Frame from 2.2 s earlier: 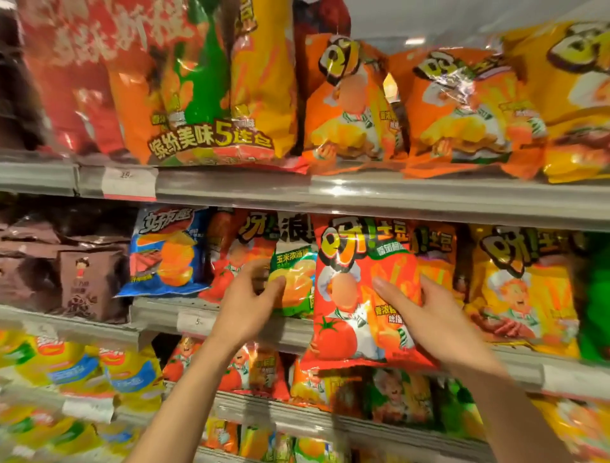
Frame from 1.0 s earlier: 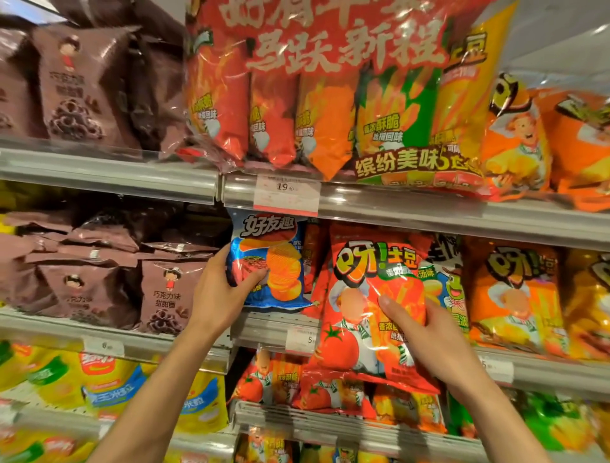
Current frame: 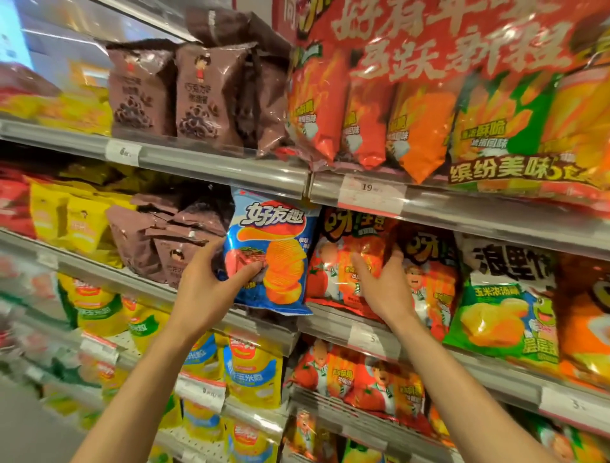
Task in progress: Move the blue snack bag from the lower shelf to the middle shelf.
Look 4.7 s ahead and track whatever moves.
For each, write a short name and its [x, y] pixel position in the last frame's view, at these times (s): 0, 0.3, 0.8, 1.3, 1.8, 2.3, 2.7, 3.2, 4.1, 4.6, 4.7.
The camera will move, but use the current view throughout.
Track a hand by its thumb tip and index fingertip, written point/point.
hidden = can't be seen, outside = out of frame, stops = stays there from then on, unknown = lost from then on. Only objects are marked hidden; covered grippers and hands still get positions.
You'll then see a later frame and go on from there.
blue chip bag: [270, 252] [276, 255] [313, 295] [447, 347] outside outside outside outside hidden hidden hidden
left hand: [260, 266]/[248, 247] [267, 271]/[253, 251] [297, 319]/[281, 289] [388, 359]/[380, 333] [561, 445]/[552, 418] outside outside outside unknown
right hand: [356, 255]/[394, 247] [358, 282]/[365, 258] [359, 313]/[361, 300] [455, 371]/[468, 349] outside outside unknown

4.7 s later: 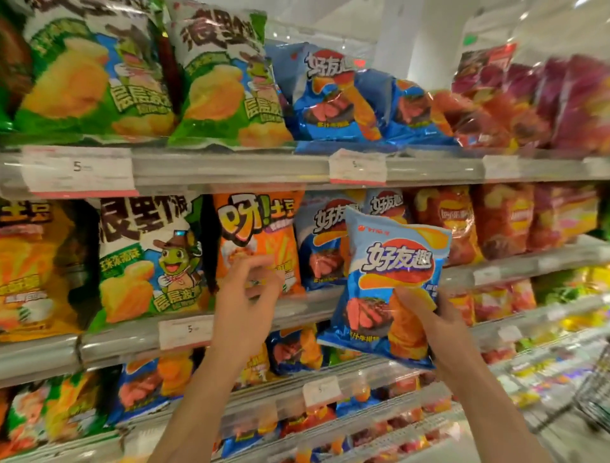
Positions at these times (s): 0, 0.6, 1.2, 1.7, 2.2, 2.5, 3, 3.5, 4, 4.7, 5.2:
blue chip bag: [391, 288] [392, 232] [389, 231] [395, 233] [399, 233] [399, 233] [399, 233] [399, 233] [399, 233] [399, 233] hidden
orange potato stick bag: [259, 239] [259, 239] [259, 239] [259, 239] [259, 239] [259, 239] [259, 239] [263, 243] [274, 263] [186, 367] outside
left hand: [279, 272]/[277, 259] [344, 254]/[328, 231] [347, 248]/[326, 224] [345, 259]/[328, 236] [312, 297]/[307, 284] [248, 298]/[243, 283] [224, 273]/[210, 243] [236, 261]/[222, 229] [231, 275]/[225, 254] outside unknown
right hand: [401, 293]/[405, 282] [416, 219]/[416, 216] [407, 230]/[418, 204] [429, 243]/[433, 226] [409, 284]/[406, 280] [357, 302]/[353, 300] [283, 251]/[295, 233] [271, 234]/[283, 225] [282, 253]/[293, 244] [189, 381]/[216, 330] outside

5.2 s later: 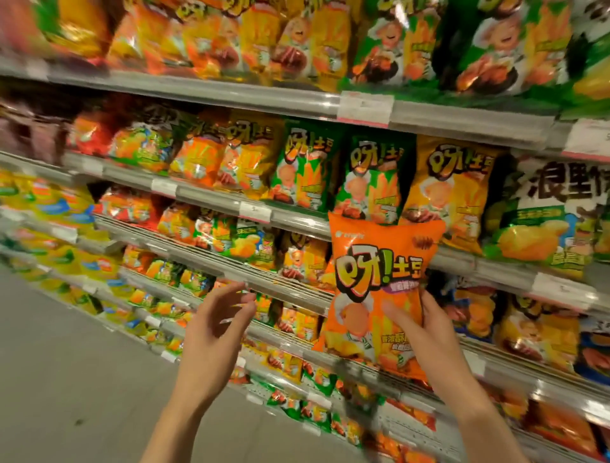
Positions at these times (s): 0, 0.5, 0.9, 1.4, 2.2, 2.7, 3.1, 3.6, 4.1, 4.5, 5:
orange potato stick bag: [379, 296] [242, 233] [173, 180] [152, 160] [147, 153] [151, 135] stops
green and white corn chip bag: [148, 138] [148, 138] [148, 138] [148, 138] [133, 131] [82, 122] [90, 127] [85, 141] [121, 175] [180, 208] [304, 261]
left hand: [257, 301]/[250, 285] [143, 244]/[139, 232] [103, 195]/[98, 186] [110, 159]/[109, 148] [116, 126]/[121, 129] [61, 123]/[68, 125] [68, 130]/[75, 133] [55, 146]/[67, 141] [81, 167]/[93, 169] [120, 192]/[129, 191] [219, 221]/[224, 218]
right hand: [384, 302]/[392, 279] [235, 233]/[266, 221] [163, 178]/[191, 174] [135, 153]/[177, 152] [128, 140]/[175, 148] [141, 121]/[175, 132] [144, 144]/[160, 138] [85, 138]/[118, 150] [94, 168]/[127, 169] [151, 205]/[179, 206] [282, 262]/[307, 263]

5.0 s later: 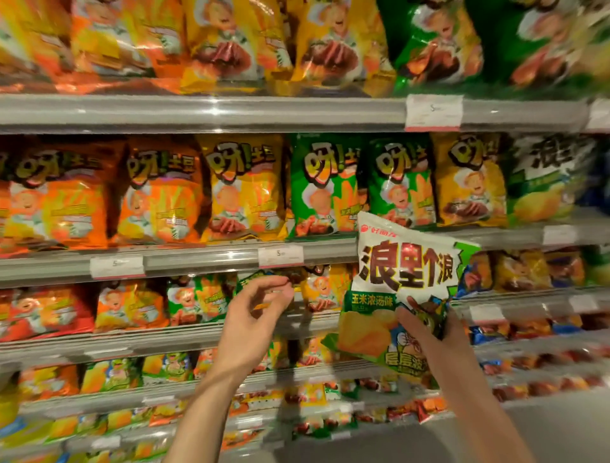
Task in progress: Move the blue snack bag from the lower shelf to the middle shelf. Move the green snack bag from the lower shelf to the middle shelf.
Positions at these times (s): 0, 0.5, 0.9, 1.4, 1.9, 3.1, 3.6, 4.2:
green and white corn chip bag: [402, 296] [523, 235] [564, 208] outside [598, 178] stops
left hand: [288, 291]/[289, 284] [420, 227]/[418, 221] [482, 204]/[475, 201] [566, 189]/[540, 172] [571, 189]/[533, 159] [571, 200]/[542, 177] [530, 251]/[518, 237] [392, 267]/[385, 254]
right hand: [400, 311]/[412, 298] [525, 241]/[526, 235] [581, 218]/[572, 211] outside outside outside [594, 247]/[591, 244] [477, 280]/[472, 281]

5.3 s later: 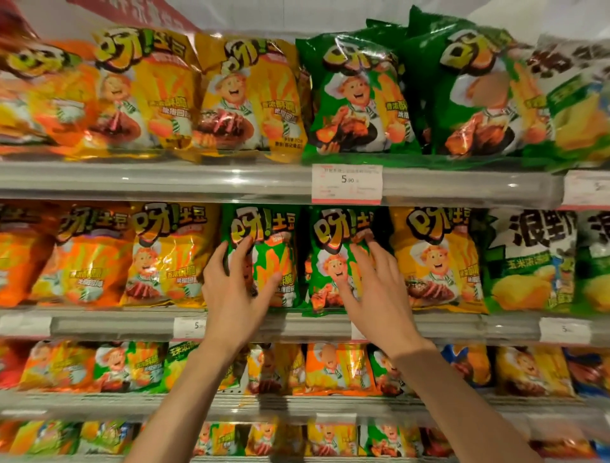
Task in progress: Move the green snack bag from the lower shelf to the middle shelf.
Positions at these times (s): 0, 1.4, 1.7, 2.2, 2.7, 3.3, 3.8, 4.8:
yellow potato stick bag: [437, 260] [423, 272] [404, 287] [292, 296] [162, 291] [134, 281] [202, 278] [260, 254]
green potato stick bag: [262, 256] [262, 256] [262, 256] [262, 256] [262, 256] [252, 254] [332, 275] [392, 281]
left hand: [278, 272]/[249, 237] [374, 272]/[378, 261] [397, 278]/[374, 268] [273, 316]/[255, 273] [136, 299]/[120, 270] [89, 277]/[88, 251] [160, 266]/[154, 242] [240, 242]/[224, 228]
right hand: [342, 276]/[355, 246] [425, 281]/[451, 248] [436, 289]/[446, 269] [309, 302]/[342, 280] [229, 274]/[278, 245] [231, 253]/[278, 239] [327, 285]/[346, 269] [401, 294]/[408, 271]

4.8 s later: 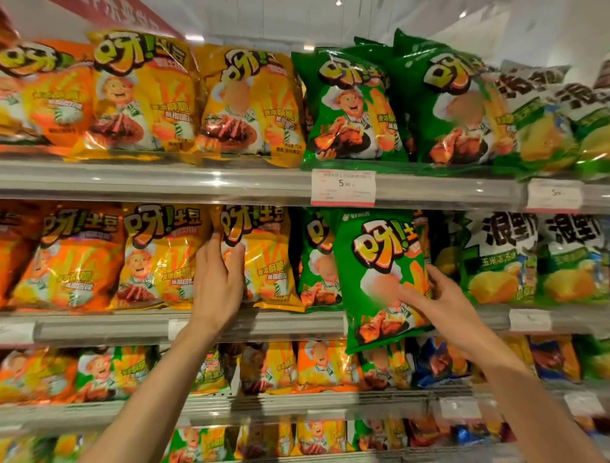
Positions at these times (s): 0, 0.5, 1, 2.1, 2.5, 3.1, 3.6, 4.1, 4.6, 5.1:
green potato stick bag: [383, 279] [417, 256] [419, 256] [412, 253] hidden hidden hidden hidden hidden hidden
left hand: [238, 244]/[220, 231] [281, 263]/[248, 230] [281, 272]/[248, 235] [198, 419]/[197, 409] outside outside outside outside outside [94, 380]/[83, 354]
right hand: [394, 289]/[397, 269] [415, 254]/[450, 233] [418, 260]/[434, 235] [303, 401]/[300, 399] outside outside outside [16, 428]/outside [143, 402]/[140, 398] [173, 369]/[215, 349]

